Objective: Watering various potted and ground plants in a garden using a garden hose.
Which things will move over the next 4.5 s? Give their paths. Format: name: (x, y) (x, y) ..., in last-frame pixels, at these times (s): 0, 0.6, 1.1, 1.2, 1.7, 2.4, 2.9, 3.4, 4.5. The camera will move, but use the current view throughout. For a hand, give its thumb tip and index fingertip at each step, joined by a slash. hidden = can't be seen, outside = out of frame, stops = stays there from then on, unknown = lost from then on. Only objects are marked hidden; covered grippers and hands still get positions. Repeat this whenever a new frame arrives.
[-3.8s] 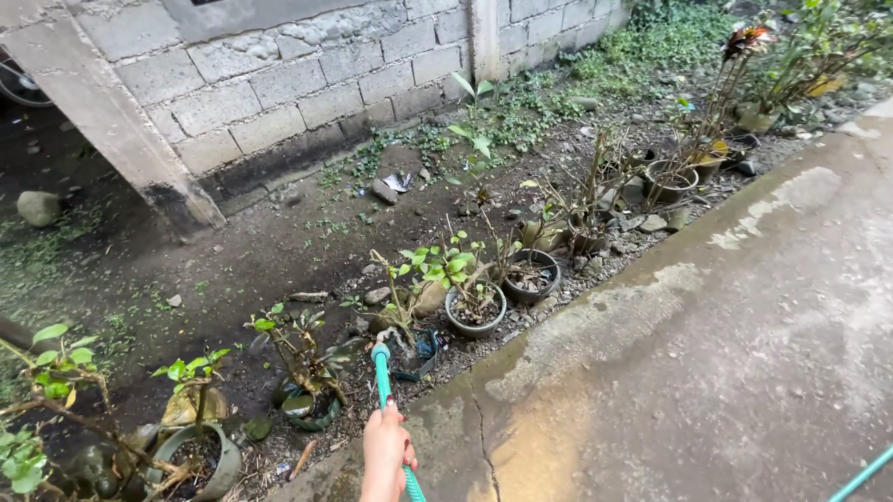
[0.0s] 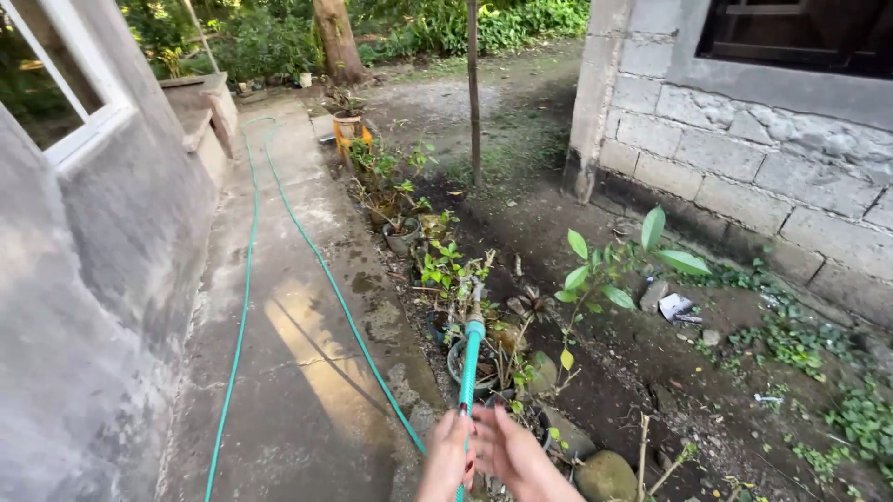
green garden hose: (469, 374) (503, 408) (519, 438) (520, 448) (526, 480) (549, 463) (572, 445) (560, 450) outside
left hand: (464, 410)/(474, 427) (488, 446)/(499, 459) (513, 475)/(521, 482) (521, 482)/(528, 487) outside outside (558, 501)/(556, 489) (540, 501)/(545, 492) outside
right hand: (495, 396)/(469, 405) (493, 426)/(479, 436) (513, 462)/(500, 473) (517, 475)/(505, 487) (520, 501)/outside (541, 493)/(531, 501) (561, 473)/(548, 481) (547, 474)/(534, 482) outside

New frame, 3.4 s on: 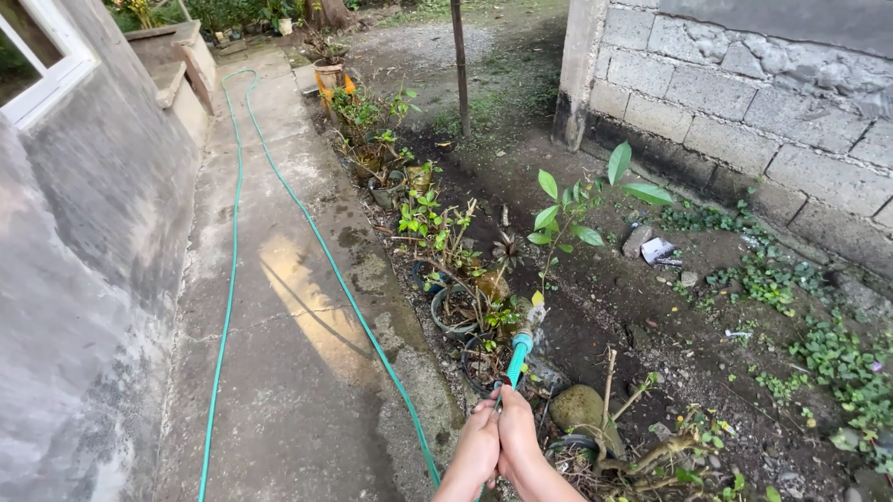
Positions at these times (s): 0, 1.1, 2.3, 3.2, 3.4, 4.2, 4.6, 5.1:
green garden hose: (516, 367) (479, 430) (461, 409) (475, 394) (471, 377) (473, 268) (484, 250) (440, 262)
left hand: (493, 410)/(502, 404) (443, 470)/(455, 466) (448, 458)/(462, 454) (472, 439)/(482, 441) (467, 416)/(474, 414) (453, 313)/(467, 317) (460, 292)/(474, 296) (423, 292)/(437, 299)
right hand: (504, 389)/(491, 395) (463, 450)/(446, 454) (458, 430)/(442, 443) (477, 411)/(464, 429) (470, 391)/(457, 410) (464, 283)/(448, 300) (467, 269)/(450, 283) (424, 279)/(409, 293)

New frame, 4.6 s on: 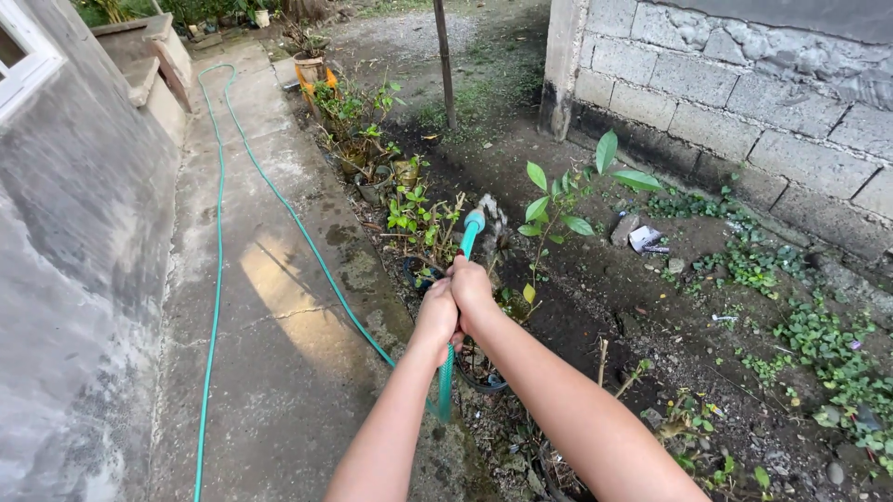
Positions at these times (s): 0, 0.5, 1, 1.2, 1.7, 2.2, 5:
green garden hose: (469, 241) (426, 255) (370, 177) (363, 144) (368, 104) (383, 93) outside
left hand: (447, 284)/(461, 288) (409, 285)/(424, 292) (361, 208)/(375, 222) (356, 172)/(370, 189) (357, 133)/(371, 151) (371, 126)/(384, 142) outside
right hand: (452, 261)/(436, 275) (409, 272)/(395, 287) (366, 193)/(361, 210) (365, 162)/(359, 177) (369, 122)/(362, 137) (385, 114)/(375, 129) unknown

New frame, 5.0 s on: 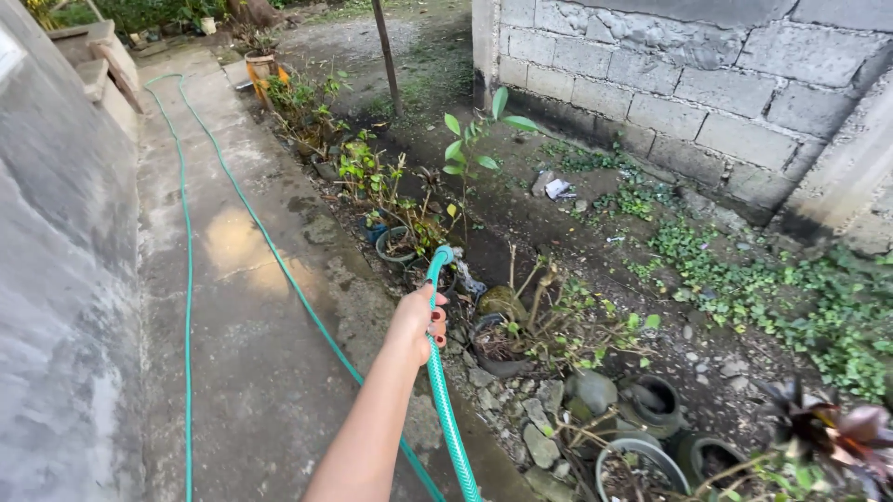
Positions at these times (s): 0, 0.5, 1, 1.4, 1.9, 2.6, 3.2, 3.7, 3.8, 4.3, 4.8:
green garden hose: (434, 273) (549, 378) (637, 412) (636, 429) (684, 409) (625, 368) (599, 345) (577, 346) (575, 346) (564, 349) (535, 346)
left hand: (423, 288)/(443, 300) (540, 396)/(567, 403) (627, 449)/(654, 473) (633, 489)/outside (660, 471)/(682, 490) (613, 408)/(630, 433) (595, 386)/(616, 411) (579, 379)/(596, 399) (576, 378)/(593, 398) (564, 380)/(583, 401) (538, 378)/(557, 399)

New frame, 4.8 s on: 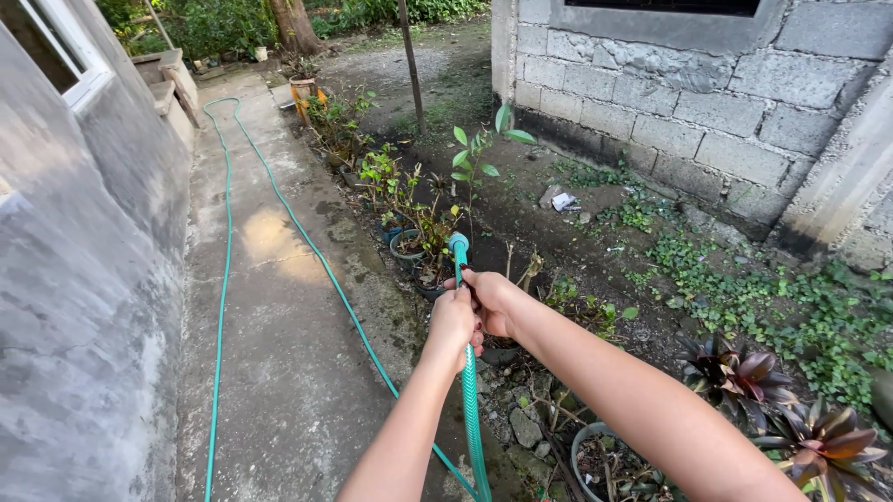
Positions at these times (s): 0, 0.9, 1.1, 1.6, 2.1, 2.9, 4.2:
green garden hose: (460, 261) (463, 255) (466, 259) (485, 271) (486, 276) (536, 231) (527, 211)
left hand: (464, 287)/(478, 304) (466, 286)/(481, 305) (468, 289)/(483, 306) (481, 291)/(495, 310) (487, 294)/(502, 310) (529, 257)/(543, 277) (520, 240)/(535, 259)
right hand: (463, 264)/(464, 291) (466, 262)/(465, 287) (469, 267)/(461, 288) (484, 277)/(481, 297) (488, 281)/(485, 302) (530, 236)/(525, 262) (524, 219)/(518, 244)

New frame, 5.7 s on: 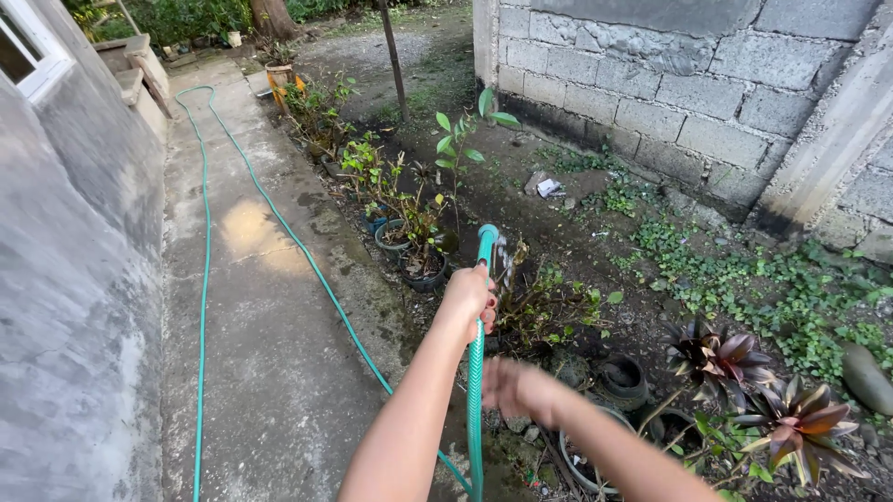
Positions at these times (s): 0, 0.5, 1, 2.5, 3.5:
green garden hose: (484, 252) (484, 281) (524, 304) outside outside
left hand: (480, 266)/(491, 286) (477, 301)/(494, 315) (513, 327)/(532, 341) outside outside

